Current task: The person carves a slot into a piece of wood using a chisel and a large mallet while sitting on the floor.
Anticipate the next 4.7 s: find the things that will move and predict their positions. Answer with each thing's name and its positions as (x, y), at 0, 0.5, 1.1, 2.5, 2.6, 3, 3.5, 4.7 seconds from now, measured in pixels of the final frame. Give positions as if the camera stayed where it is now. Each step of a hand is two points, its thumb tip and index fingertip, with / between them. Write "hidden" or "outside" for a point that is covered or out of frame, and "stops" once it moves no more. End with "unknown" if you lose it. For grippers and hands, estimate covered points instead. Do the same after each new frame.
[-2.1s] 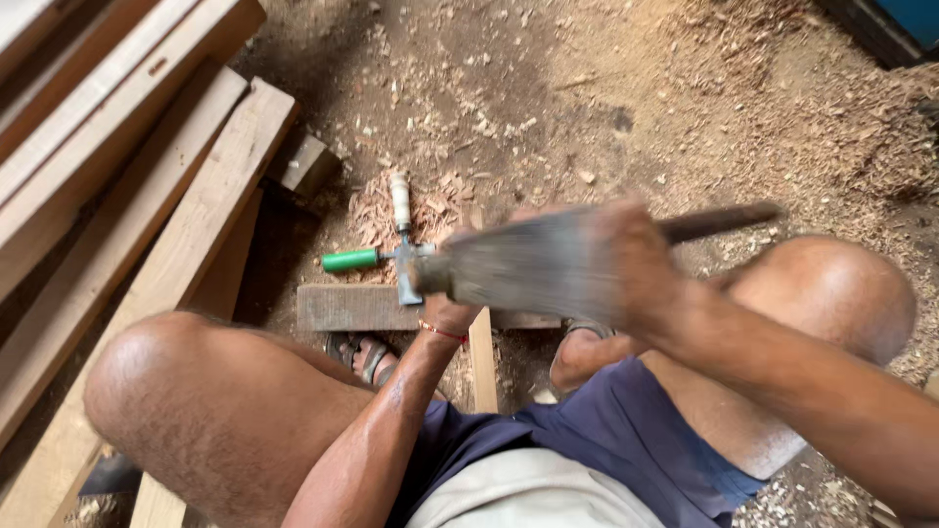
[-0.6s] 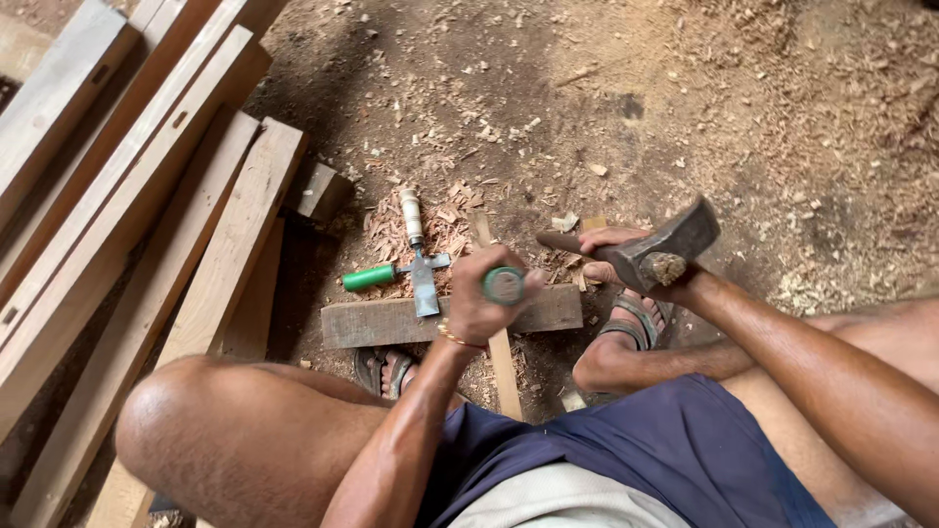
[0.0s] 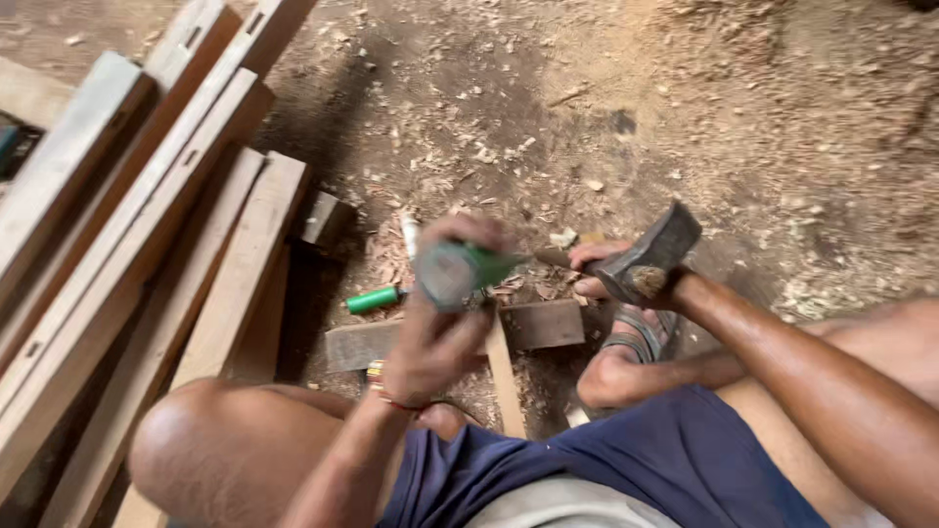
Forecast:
narrow chisel with green handle: (477, 268) (459, 296) (447, 301) (506, 350) (506, 351) (505, 351) (505, 351) (493, 317)
steel adze with wooden handle: (624, 264) (629, 270) (625, 272) (625, 275) (622, 274) (621, 276) (619, 279) (628, 325)
left hand: (497, 307)/(489, 241) (486, 307)/(482, 290) (484, 308)/(472, 297) (530, 386)/(532, 356) (530, 388)/(532, 358) (530, 389)/(529, 359) (528, 388)/(529, 358) (526, 354)/(528, 323)
right hand: (580, 291)/(572, 263) (587, 299)/(575, 273) (588, 300)/(572, 273) (576, 305)/(570, 282) (576, 305)/(569, 282) unknown

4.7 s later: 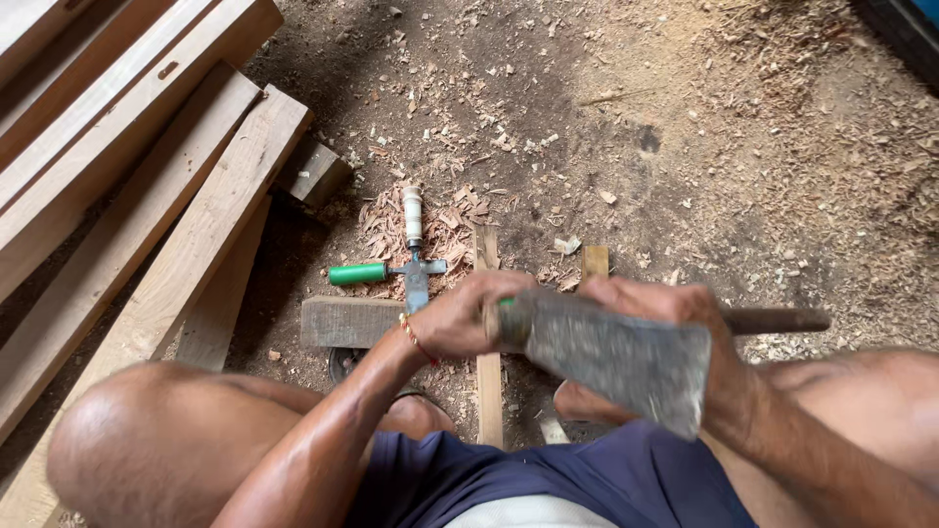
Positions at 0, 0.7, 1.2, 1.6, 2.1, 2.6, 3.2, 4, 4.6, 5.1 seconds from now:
narrow chisel with green handle: (505, 308) (498, 302) (498, 302) (470, 259) (496, 332) (503, 367) (505, 366) (504, 358) (503, 345) (502, 341)
steel adze with wooden handle: (646, 345) (766, 439) (685, 370) (627, 293) (622, 276) (617, 258) (620, 260) (616, 258) (709, 365) (667, 368)
left hand: (532, 353)/(540, 321) (503, 331)/(516, 314) (508, 326)/(527, 297) (520, 275)/(504, 261) (517, 356)/(520, 334) (517, 412)/(530, 383) (515, 414)/(528, 387) (519, 404)/(528, 376) (520, 391)/(529, 356) (522, 388)/(529, 355)
right hand: (569, 359)/(590, 316) (620, 346)/(640, 319) (588, 324)/(607, 307) (570, 291)/(577, 282) (565, 276)/(568, 272) (559, 261)/(563, 255) (557, 259)/(561, 258) (557, 257)/(561, 257) (617, 339)/(624, 302) (589, 393)/(619, 376)

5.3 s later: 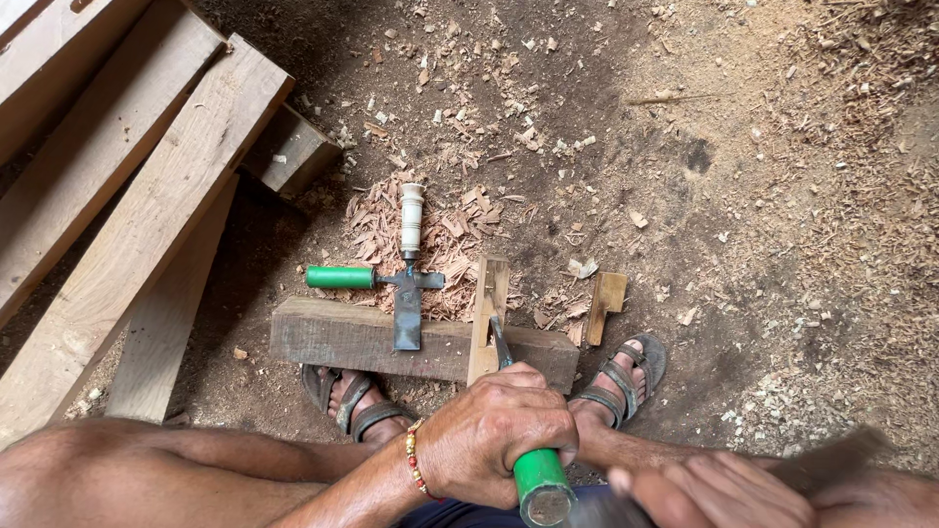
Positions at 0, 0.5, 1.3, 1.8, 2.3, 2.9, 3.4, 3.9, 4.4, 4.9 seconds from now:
narrow chisel with green handle: (527, 430) (527, 429) (506, 394) (514, 357) (526, 361) (513, 358) (505, 351) (489, 358) (517, 361) (528, 332)
steel adze with wooden handle: (719, 502) (670, 497) (691, 496) (719, 517) outside (658, 397) (647, 473) outside outside (897, 502)
left hand: (539, 488)/(557, 457) (533, 466)/(559, 438) (530, 428)/(547, 385) (516, 398)/(534, 376) (527, 396)/(546, 378) (534, 377)/(556, 362) (527, 390)/(553, 351) (562, 372)/(528, 354) (531, 386)/(552, 373) (529, 379)/(564, 338)
right hand: (652, 494)/(655, 477) (634, 484)/(627, 442) (576, 498)/(637, 449) (590, 515)/(640, 470) outside/(684, 505) (614, 379)/(630, 384) (584, 441)/(584, 422) (807, 508)/outside outside outside

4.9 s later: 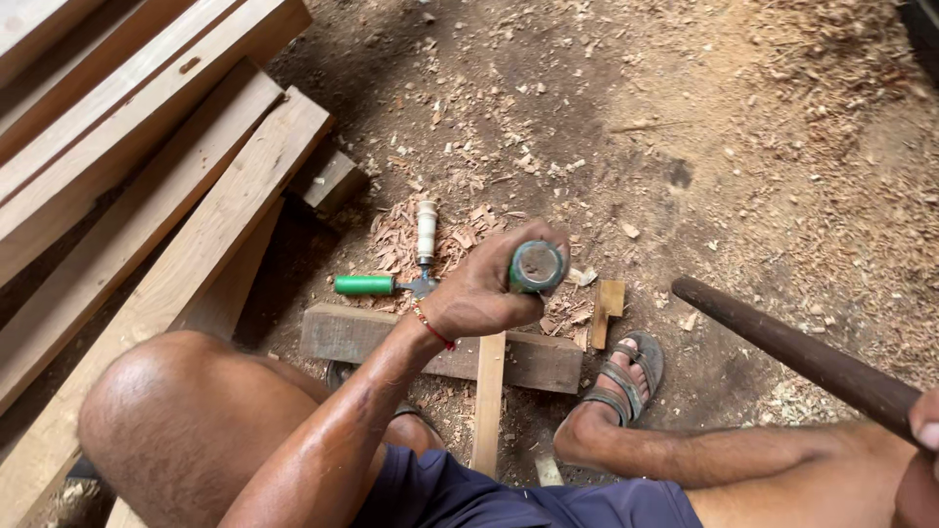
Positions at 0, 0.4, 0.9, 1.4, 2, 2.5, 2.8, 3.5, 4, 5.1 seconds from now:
narrow chisel with green handle: (531, 268) (523, 278) (523, 291) (550, 310) (545, 306) (533, 305) (517, 300) (495, 292) (511, 303) (519, 315)
steel adze with wooden handle: (836, 370) (796, 348) (793, 351) (904, 392) outside outside outside (867, 423) (809, 409) (659, 374)
left hand: (534, 308)/(559, 270) (534, 319)/(546, 289) (527, 333)/(540, 310) (551, 343)/(568, 319) (549, 340)/(562, 324) (539, 342)/(551, 325) (525, 336)/(533, 324) (507, 326)/(513, 315) (512, 335)/(529, 326) (534, 347)/(573, 313)
right hand: (906, 396)/(925, 412) (859, 381)/(875, 393) (892, 382)/(900, 392) (917, 365)/(928, 364) (919, 366)/outside (890, 366)/(920, 362) (831, 356)/(865, 349) (718, 340)/(758, 333) (651, 345)/(693, 328) (585, 342)/(587, 336)

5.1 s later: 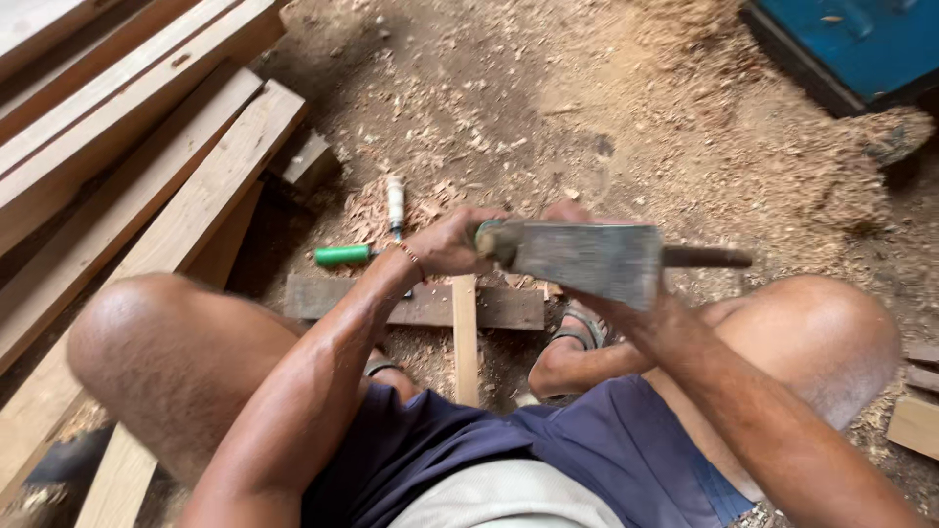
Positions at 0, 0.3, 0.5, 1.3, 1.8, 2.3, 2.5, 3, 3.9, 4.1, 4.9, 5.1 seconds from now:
narrow chisel with green handle: (484, 239) (476, 229) (478, 249) (480, 209) (526, 202) (538, 225) (541, 227) (544, 229) (516, 229) (504, 239) (489, 226) (484, 227)
steel adze with wooden handle: (602, 258) (602, 242) (602, 263) (612, 253) (774, 198) (810, 184) (811, 181) (786, 185) (636, 233) (640, 243) (599, 243) (597, 243)
left hand: (499, 268)/(531, 233) (494, 255)/(506, 248) (507, 277)/(531, 247) (500, 220)/(507, 214) (531, 235)/(554, 208) (533, 254)/(560, 229) (535, 259)/(568, 229) (541, 261)/(576, 226) (516, 263)/(538, 239) (505, 267)/(531, 238) (507, 271)/(527, 233) (500, 267)/(519, 235)
right hand: (540, 238)/(542, 236) (533, 232)/(540, 225) (524, 249)/(532, 235) (524, 254)/(546, 227) (676, 167)/(716, 163) (718, 157)/(758, 160) (719, 156)/(758, 159) (690, 168)/(729, 161) (589, 227)/(598, 218) (565, 242)/(581, 227) (546, 233)/(559, 223) (528, 240)/(542, 225)

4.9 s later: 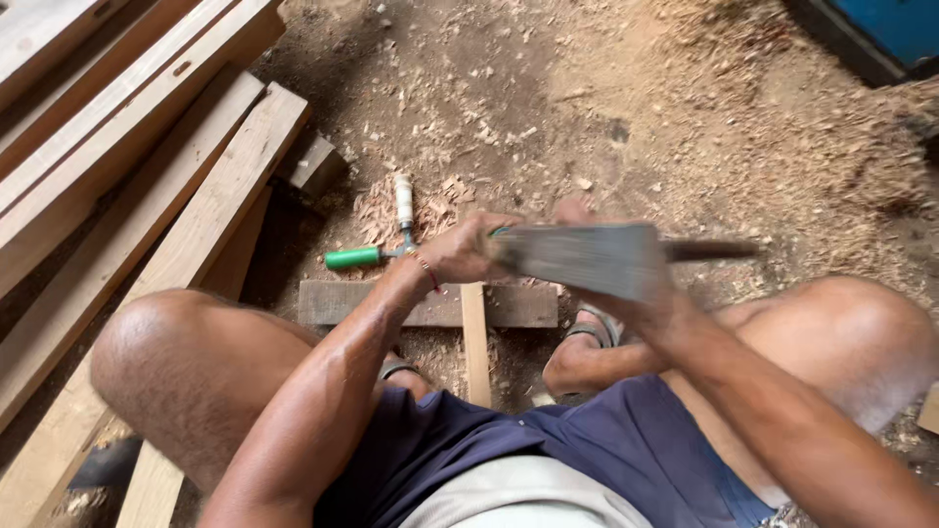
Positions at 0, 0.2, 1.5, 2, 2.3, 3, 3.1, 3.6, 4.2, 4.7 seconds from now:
narrow chisel with green handle: (497, 239) (492, 240) (470, 208) (438, 211) (415, 248) (409, 253) (408, 253) (409, 254) (408, 255) (425, 257)
steel adze with wooden handle: (609, 257) (606, 257) (607, 236) (714, 177) (693, 165) (676, 158) (670, 159) (648, 181) (625, 191) (549, 208)
left hand: (517, 284)/(536, 244) (510, 279)/(528, 246) (509, 215)/(505, 196) (474, 216)/(459, 203) (427, 252)/(401, 227) (418, 264)/(394, 240) (419, 266)/(394, 240) (423, 266)/(402, 244) (424, 269)/(401, 246) (456, 270)/(436, 243)
right hand: (554, 248)/(567, 238) (536, 256)/(549, 241) (533, 211)/(558, 195) (597, 178)/(624, 158) (608, 170)/(629, 153) (603, 177)/(620, 164) (599, 181)/(618, 167) (571, 213)/(590, 189) (552, 238)/(569, 204) (505, 245)/(491, 211)

